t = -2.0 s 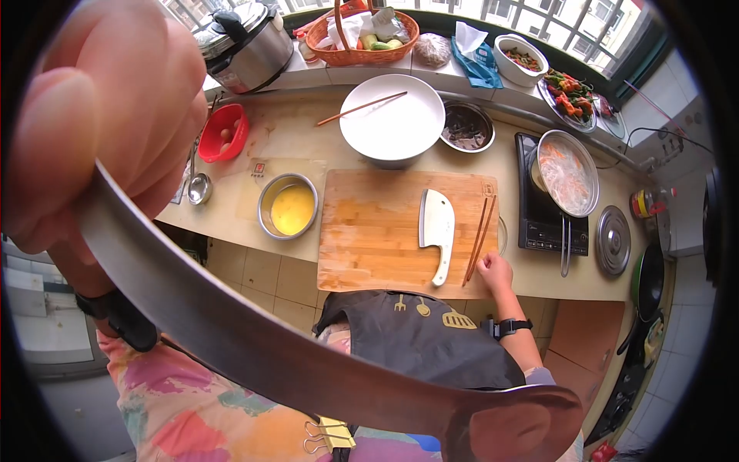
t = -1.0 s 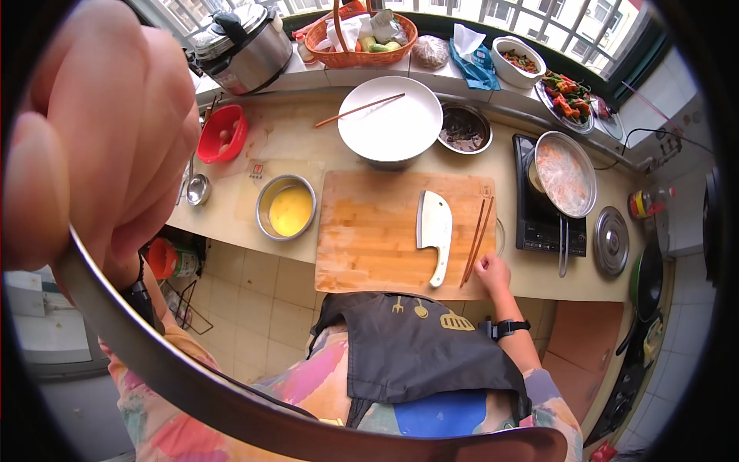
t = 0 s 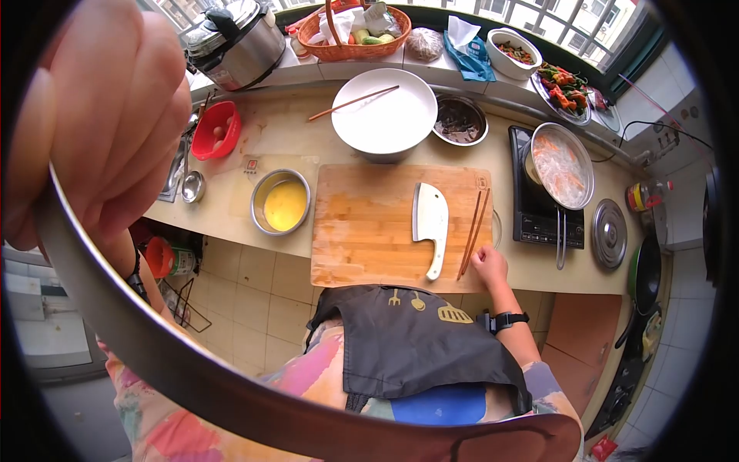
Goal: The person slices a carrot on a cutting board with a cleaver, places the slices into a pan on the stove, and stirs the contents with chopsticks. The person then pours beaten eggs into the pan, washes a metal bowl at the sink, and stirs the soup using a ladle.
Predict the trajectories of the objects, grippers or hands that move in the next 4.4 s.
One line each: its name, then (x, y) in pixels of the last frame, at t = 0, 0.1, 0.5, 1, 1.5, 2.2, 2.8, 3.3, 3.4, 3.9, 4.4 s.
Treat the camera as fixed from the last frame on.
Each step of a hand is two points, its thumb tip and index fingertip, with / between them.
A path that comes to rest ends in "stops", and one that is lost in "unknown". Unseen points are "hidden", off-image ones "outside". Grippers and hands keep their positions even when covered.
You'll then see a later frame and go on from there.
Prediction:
metal soup spoon: (294, 424) (289, 431) (92, 425) hidden (426, 171) (373, 55) (383, 42) (384, 131) (380, 138) (370, 130) (370, 130)
left hand: (40, 160)/(55, 194) (26, 182)/(49, 209) unknown

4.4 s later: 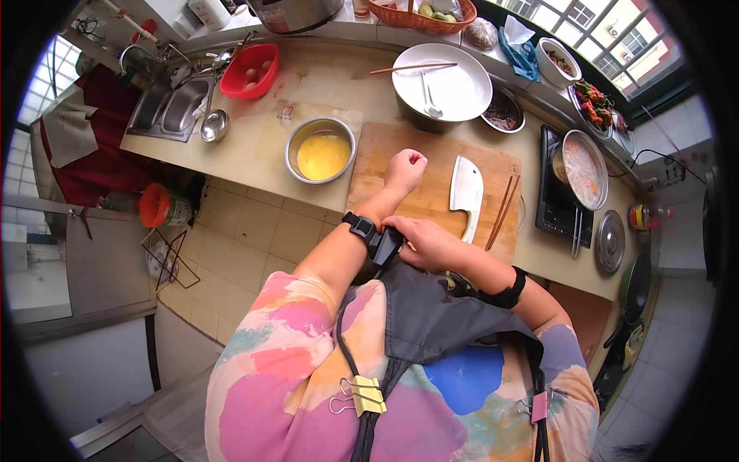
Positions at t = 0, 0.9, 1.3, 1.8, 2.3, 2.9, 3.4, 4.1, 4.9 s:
small black plastic cover: hidden (495, 226) (529, 247) (531, 236) stops
small seasoning shaker bottle: (360, 5) (360, 5) (360, 5) (360, 5) (360, 5) (363, 1) (352, 28) (460, 254) (509, 215)
red bottle cap: hidden hidden hidden outside outside outside (353, 10) (481, 259) (562, 286)
left hand: (424, 159)/(420, 160) (433, 158)/(433, 155) (323, 163)/(322, 163) (307, 155)/(303, 155) (350, 29)/(335, 20) (371, 4)/outside (360, 37)/(355, 18) (457, 269)/(471, 246) (507, 234)/(515, 206)
right hand: (403, 247)/(387, 227) (503, 227)/(501, 217) (534, 248)/(534, 246) (530, 239)/(533, 231) (497, 238)/(501, 230) (474, 263)/(485, 256) (503, 179)/(515, 170) (472, 258)/(484, 258) (563, 289)/(566, 278)

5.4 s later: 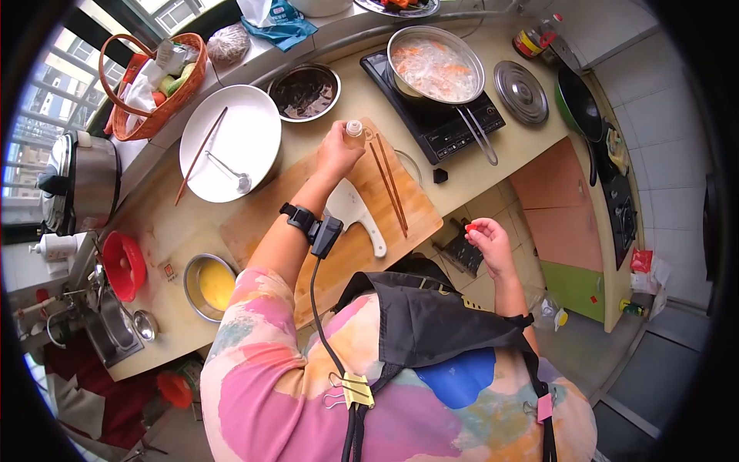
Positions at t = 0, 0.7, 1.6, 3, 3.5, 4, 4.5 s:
red bottle cap: (470, 228) (416, 194) (407, 197) stops
metal bowl of beaten eggs: (212, 286) (212, 286) (212, 288) (259, 260) (297, 242) (318, 232) (324, 230)
pair of wooden chopsticks: (389, 185) (389, 185) (389, 185) (400, 185) (412, 204) (513, 101) (483, 85)
left hand: (361, 148)/(349, 126) (333, 162)/(320, 154) (222, 308)/(227, 305) (251, 293)/(247, 292) (280, 274)/(277, 273) (304, 268)/(301, 268) (316, 268)/(312, 269)
right hand: (472, 229)/(472, 221) (419, 202)/(417, 192) (438, 201)/(438, 191) (432, 217)/(430, 213) (431, 203)/(432, 200) (531, 107)/(526, 105) (490, 80)/(488, 82)

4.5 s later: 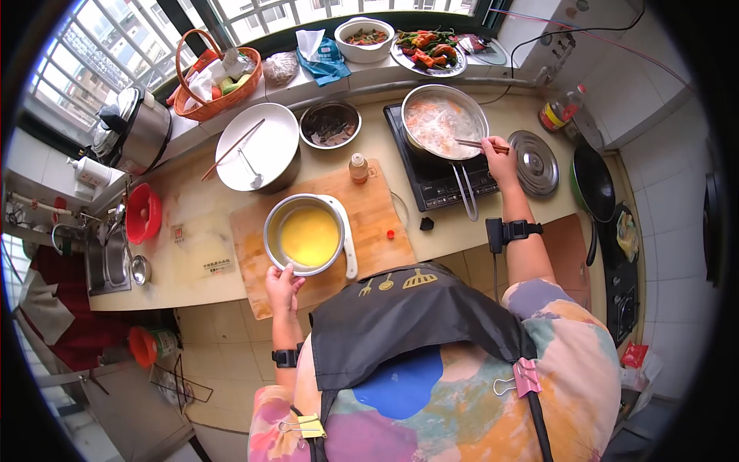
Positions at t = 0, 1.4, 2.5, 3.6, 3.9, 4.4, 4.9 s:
metal bowl of beaten eggs: (304, 234) (305, 225) (291, 230) (286, 235) (286, 238) (288, 237) (297, 235)
pair of wooden chopsticks: (482, 146) (454, 143) (445, 105) (489, 115) (457, 104) (469, 142) (449, 121)
right hand: (483, 140)/(483, 142) (460, 144)/(458, 143) (452, 104)/(451, 104) (496, 110)/(494, 111) (459, 100)/(459, 100) (476, 134)/(474, 135) (457, 112)/(454, 113)

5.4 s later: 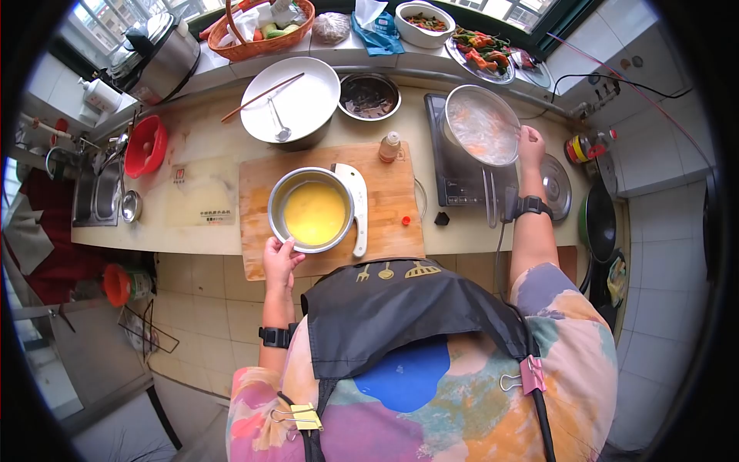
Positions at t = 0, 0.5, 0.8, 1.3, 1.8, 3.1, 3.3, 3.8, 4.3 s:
metal bowl of beaten eggs: (311, 209) (311, 205) (316, 204) (311, 209) (312, 200) (317, 201) (320, 198) (311, 201) (323, 193)
pair of wooden chopsticks: (513, 125) (510, 154) (490, 146) (535, 154) (495, 133) (510, 142) (480, 117) (506, 151) (517, 166)
left hand: (291, 236)/(288, 237) (290, 232)/(288, 233) (295, 229)/(292, 231) (291, 234)/(288, 235) (291, 225)/(288, 227) (295, 226)/(292, 227) (297, 221)/(293, 222) (289, 225)/(287, 227) (294, 214)/(290, 215)
right hand: (525, 126)/(523, 126) (525, 152)/(522, 152) (500, 140)/(496, 141) (552, 146)/(546, 148) (511, 132)/(504, 132) (524, 141)/(520, 140) (490, 116)/(486, 114) (517, 152)/(514, 149) (526, 169)/(524, 166)

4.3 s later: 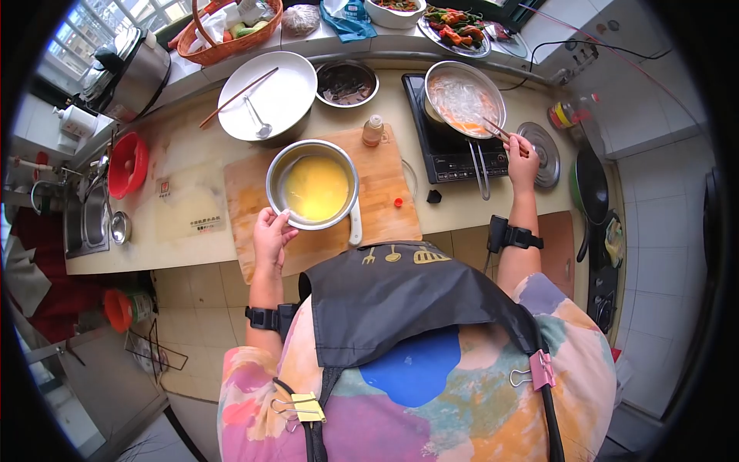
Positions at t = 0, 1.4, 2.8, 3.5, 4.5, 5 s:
metal bowl of beaten eggs: (312, 185) (440, 59) (459, 61) (461, 41) (451, 46) (478, 44)
pair of wooden chopsticks: (503, 135) (510, 154) (501, 142) (499, 137) (503, 143) (507, 146)
left hand: (285, 210)/(281, 211) (416, 55)/(408, 54) (443, 55)/(436, 51) (446, 35)/(440, 30) (433, 40)/(427, 34) (462, 38)/(456, 32)
right hand: (513, 137)/(511, 135) (522, 163)/(520, 156) (514, 151)/(509, 148) (511, 146)/(506, 143) (515, 151)/(510, 148) (519, 154)/(514, 152)

